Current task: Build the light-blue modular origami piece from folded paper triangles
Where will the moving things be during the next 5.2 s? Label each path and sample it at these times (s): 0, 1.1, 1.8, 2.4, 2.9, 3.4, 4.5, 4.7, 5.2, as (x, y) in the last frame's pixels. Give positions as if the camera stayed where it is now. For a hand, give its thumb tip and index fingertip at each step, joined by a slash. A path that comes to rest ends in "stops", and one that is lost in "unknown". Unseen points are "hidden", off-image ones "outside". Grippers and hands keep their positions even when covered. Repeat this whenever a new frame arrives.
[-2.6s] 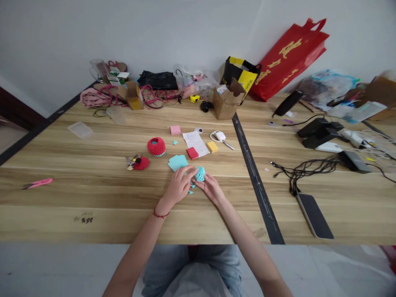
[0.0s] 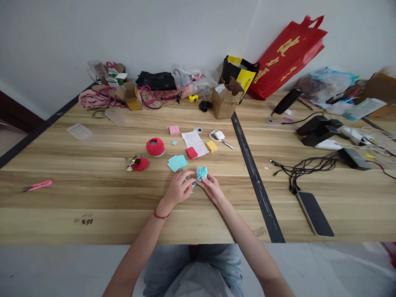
light-blue modular origami piece: (202, 173) (198, 175) (200, 175) (201, 174) (200, 173) (201, 173) (195, 179) stops
left hand: (190, 183)/(197, 181) (195, 184)/(195, 168) (193, 183)/(198, 171) (192, 184)/(199, 173) (192, 186)/(202, 176) (193, 187)/(202, 177) (190, 177)/(190, 176) stops

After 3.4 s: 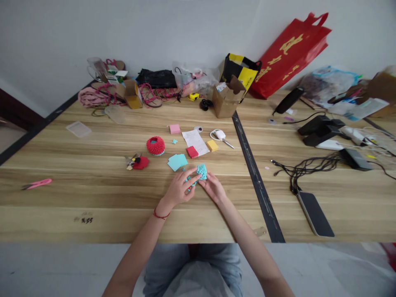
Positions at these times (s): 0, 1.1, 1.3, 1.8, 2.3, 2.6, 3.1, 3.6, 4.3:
light-blue modular origami piece: (202, 172) (196, 179) (194, 179) (195, 179) (197, 179) (200, 178) (198, 178) (200, 176) (202, 175)
left hand: (193, 186)/(203, 176) (191, 176)/(190, 175) (191, 176)/(190, 175) (190, 175)/(190, 176) (187, 171)/(189, 173) (185, 171)/(188, 170) (191, 175)/(193, 177) (194, 179)/(192, 177) (194, 185)/(194, 183)
right hand: (206, 175)/(205, 171) (200, 181)/(199, 175) (198, 182)/(197, 176) (197, 181)/(195, 176) (197, 181)/(196, 176) (197, 181)/(200, 173) (196, 183)/(198, 175) (203, 177)/(200, 174) (204, 176)/(200, 174)

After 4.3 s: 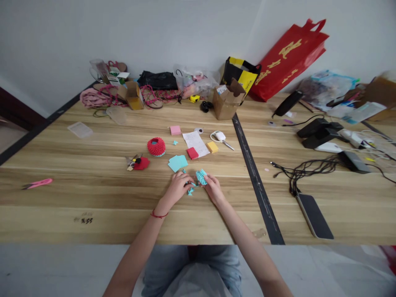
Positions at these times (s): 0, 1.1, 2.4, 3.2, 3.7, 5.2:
left hand: (193, 186)/(194, 184) (191, 175)/(190, 173) (189, 176)/(188, 173) (190, 175)/(188, 174) (189, 175)/(187, 174) (192, 177)/(188, 175)
right hand: (204, 177)/(200, 175) (205, 176)/(201, 174) (197, 182)/(198, 177) stops

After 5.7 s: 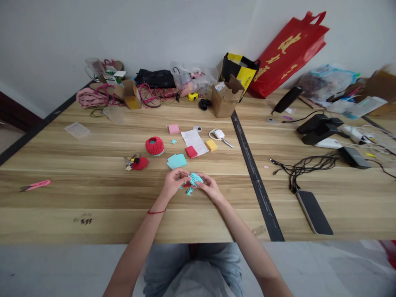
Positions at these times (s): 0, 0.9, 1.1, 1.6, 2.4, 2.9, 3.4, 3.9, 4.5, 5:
light-blue modular origami piece: (196, 178) (196, 179) (196, 179) (196, 178) (204, 174) stops
left hand: (191, 178)/(188, 175) (191, 179)/(188, 176) (192, 180)/(189, 177) (187, 172)/(187, 172) (195, 184)/(197, 183) (197, 187)/(198, 188) (192, 177)/(192, 175) (182, 170)/(186, 169) (184, 184)/(178, 185) (186, 179)/(187, 177)
right hand: (196, 183)/(193, 175) (195, 184)/(193, 175) (195, 184)/(194, 176) (200, 179)/(195, 174) (206, 173)/(202, 172) (207, 172)/(202, 172) (206, 174)/(202, 172) (204, 175)/(202, 171) (203, 176)/(202, 171) (197, 180)/(202, 172)

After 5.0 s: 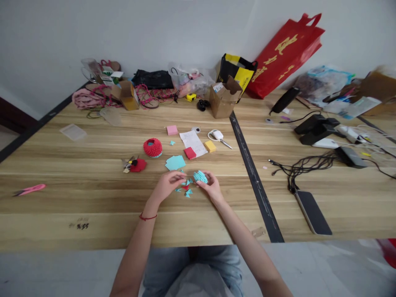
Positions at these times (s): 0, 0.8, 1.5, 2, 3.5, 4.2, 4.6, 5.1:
light-blue folded paper triangle: (182, 181) (185, 175) (188, 177) (188, 177) (177, 171) (184, 176) stops
left hand: (185, 181)/(186, 178) (185, 176)/(184, 174) (188, 176)/(186, 176) (188, 176)/(185, 176) (180, 171)/(175, 174) (185, 175)/(184, 174) stops

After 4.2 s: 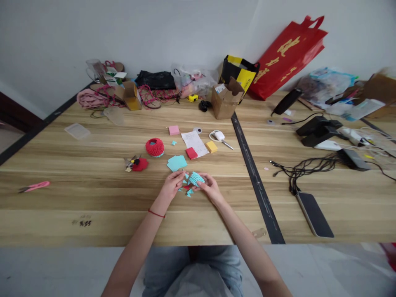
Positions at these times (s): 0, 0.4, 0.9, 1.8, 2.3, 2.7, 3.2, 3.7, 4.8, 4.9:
light-blue modular origami piece: (197, 178) (196, 178) (196, 179) (197, 178) (196, 180) (196, 179) (198, 178) (201, 176) (204, 174) (204, 174)
left hand: (187, 174)/(186, 174) (188, 175)/(187, 175) (187, 175)/(187, 174) (192, 178)/(189, 173) (192, 182)/(189, 177) (191, 181)/(189, 177) (185, 171)/(186, 172) (182, 171)/(183, 171) (193, 185)/(194, 179) (193, 184)/(194, 178)
right hand: (198, 182)/(197, 175) (197, 183)/(197, 176) (197, 183)/(197, 176) (198, 183)/(197, 175) (195, 185)/(197, 178) (197, 183)/(196, 177) (203, 176)/(196, 177) (206, 173)/(197, 175) stops

